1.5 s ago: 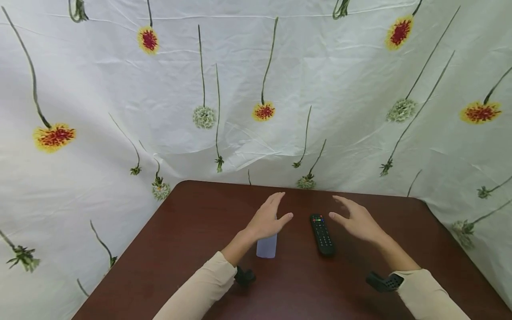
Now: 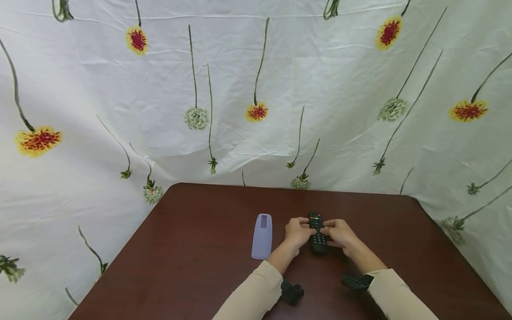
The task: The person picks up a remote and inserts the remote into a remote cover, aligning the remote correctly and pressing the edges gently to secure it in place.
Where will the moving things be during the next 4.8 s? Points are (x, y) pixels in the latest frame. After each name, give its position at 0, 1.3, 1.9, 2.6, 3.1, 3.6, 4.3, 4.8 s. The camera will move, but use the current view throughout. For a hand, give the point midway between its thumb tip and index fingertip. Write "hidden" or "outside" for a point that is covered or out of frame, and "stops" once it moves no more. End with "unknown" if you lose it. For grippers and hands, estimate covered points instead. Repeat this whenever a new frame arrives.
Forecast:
black remote control: (317, 233) (314, 215) (305, 205) (292, 192) (287, 184) stops
left hand: (303, 225) (298, 208) (290, 197) (277, 185) (272, 180) stops
right hand: (311, 227) (308, 209) (300, 198) (287, 185) (282, 179) stops

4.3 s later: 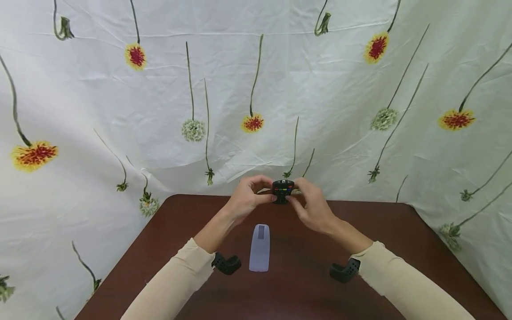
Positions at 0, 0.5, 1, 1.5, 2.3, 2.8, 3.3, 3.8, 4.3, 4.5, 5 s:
left hand: (267, 192) (267, 192) (265, 185) (268, 191) (269, 191) (269, 190) (268, 188) (268, 188) (267, 189) (265, 190) (253, 196)

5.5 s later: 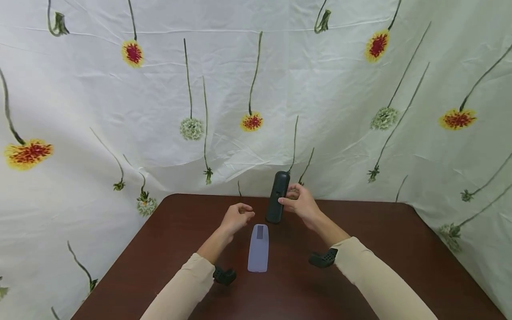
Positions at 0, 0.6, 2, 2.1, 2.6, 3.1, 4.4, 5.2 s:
black remote control: (278, 197) (273, 206) (268, 216) (268, 217) (269, 219) (269, 220) (265, 219) (267, 213)
left hand: (244, 212) (246, 224) stops
right hand: (271, 195) (266, 204) (261, 214) (261, 214) (261, 217) (261, 217) (256, 216) (259, 208)

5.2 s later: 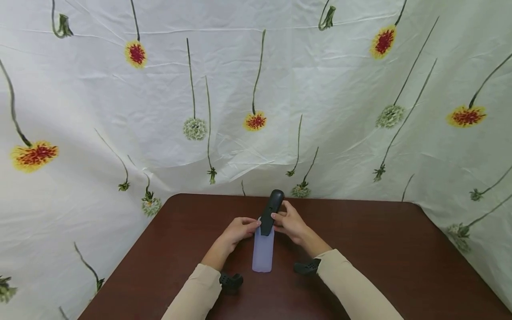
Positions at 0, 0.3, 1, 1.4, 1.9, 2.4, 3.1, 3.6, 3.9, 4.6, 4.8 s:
black remote control: (271, 212) (274, 209) (283, 196) (290, 191) (300, 191) (297, 183) (297, 180) (296, 178) (296, 178) (299, 182) (300, 182)
translucent lavender remote cover: (263, 246) (267, 242) (275, 229) (281, 228) (289, 228) (286, 223) (284, 226) (287, 224) (292, 222) (293, 227) (292, 227)
left hand: (250, 223) (254, 218) (263, 205) (270, 202) (279, 201) (275, 195) stops
right hand: (263, 208) (267, 203) (276, 190) (282, 184) (292, 182) (291, 188) (282, 210) (287, 208) (290, 203) (294, 186) (294, 187)

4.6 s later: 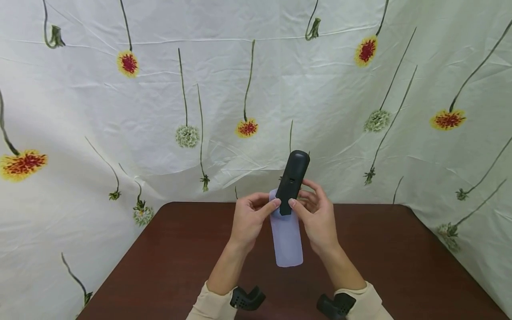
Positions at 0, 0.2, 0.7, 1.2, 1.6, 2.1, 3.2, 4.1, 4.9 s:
black remote control: (290, 185) (291, 185) (290, 186) (286, 190) (284, 192) (285, 193) (290, 197) (290, 216) (283, 219)
translucent lavender remote cover: (286, 229) (285, 229) (283, 229) (284, 230) (285, 231) (286, 229) (287, 219) (287, 195) (284, 189)
right hand: (285, 189) (285, 190) (283, 191) (281, 194) (280, 197) (283, 193) (280, 204) (283, 206) (280, 210)

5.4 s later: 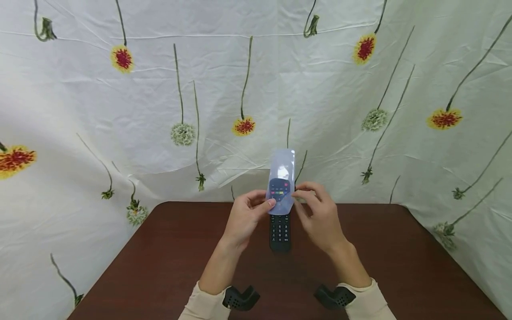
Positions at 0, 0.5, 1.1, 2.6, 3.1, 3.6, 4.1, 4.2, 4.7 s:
black remote control: (280, 215) (280, 212) (281, 212) (279, 205) (278, 204) (281, 199) (278, 199) (281, 201) (287, 201)
translucent lavender remote cover: (281, 181) (283, 180) (286, 178) (283, 173) (286, 173) (287, 174) (282, 175) (285, 176) (291, 175)
right hand: (283, 197) (279, 193) (277, 195) (266, 212) (266, 210) (267, 207) (276, 201) (278, 197) (284, 193)

